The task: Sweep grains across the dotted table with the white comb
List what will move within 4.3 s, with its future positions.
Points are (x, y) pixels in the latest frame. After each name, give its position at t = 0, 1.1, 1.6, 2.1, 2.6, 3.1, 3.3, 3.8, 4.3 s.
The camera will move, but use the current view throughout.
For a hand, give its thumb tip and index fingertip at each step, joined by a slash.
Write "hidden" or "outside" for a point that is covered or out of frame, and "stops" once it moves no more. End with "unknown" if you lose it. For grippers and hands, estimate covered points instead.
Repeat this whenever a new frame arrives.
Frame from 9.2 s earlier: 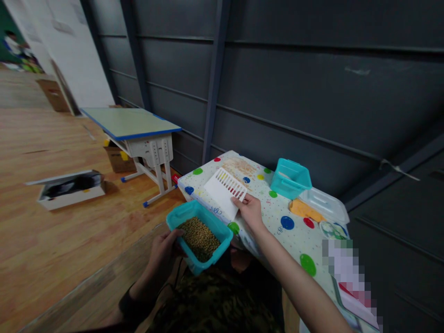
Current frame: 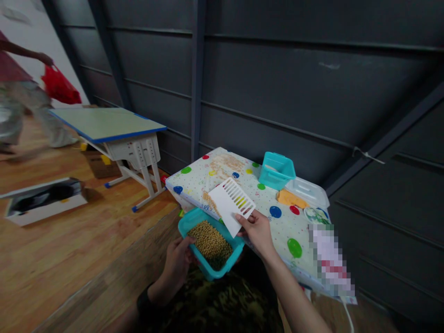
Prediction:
white slotted plastic comb: (232, 204) (225, 201) (232, 208) (230, 208) (227, 201) (228, 200) (229, 190) (216, 198) (245, 171)
right hand: (233, 214)/(235, 209) (227, 207)/(230, 206) (232, 216)/(235, 213) (235, 215)/(236, 213) (230, 209)/(232, 206) (231, 205)/(234, 203) (231, 195)/(235, 196) (221, 205)/(224, 203) (249, 178)/(251, 178)

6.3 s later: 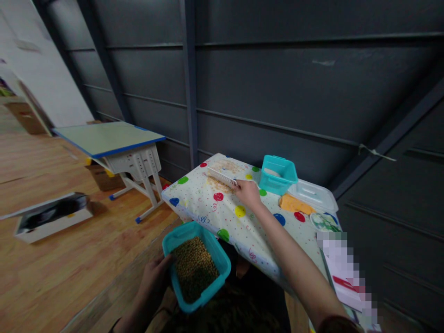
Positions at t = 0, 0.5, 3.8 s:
white slotted plastic comb: (222, 177) (225, 183) (250, 206)
teal plastic tub with grains: (196, 265) (192, 265) (213, 272)
left hand: (181, 255)/(176, 263) (176, 256)/(172, 264) (201, 260)/(192, 269)
right hand: (234, 186)/(232, 188) (240, 190)/(237, 192) (265, 224)/(262, 222)

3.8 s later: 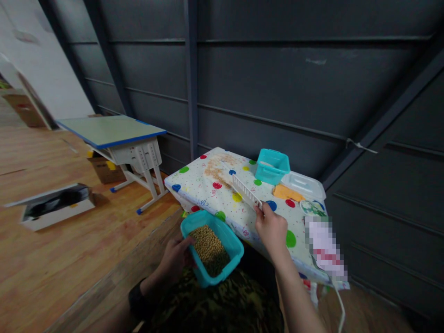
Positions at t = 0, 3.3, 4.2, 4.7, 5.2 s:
white slotted plastic comb: (246, 193) (232, 196) (225, 208) (234, 178) (232, 177)
teal plastic tub with grains: (211, 247) hidden (205, 236) stops
right hand: (259, 209)/(257, 207) (246, 205)/(247, 215) (239, 219)/(240, 228) (245, 188)/(244, 191) (243, 187)/(242, 189)

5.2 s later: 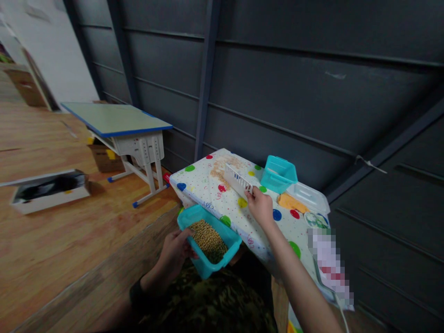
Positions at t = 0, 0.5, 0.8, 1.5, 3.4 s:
white slotted plastic comb: (238, 181) (235, 182) (234, 184) (230, 185) (224, 189)
right hand: (248, 192)/(247, 194) (246, 193)/(247, 199) (244, 193)/(249, 200) (244, 195)/(248, 202) (236, 196)/(238, 200)

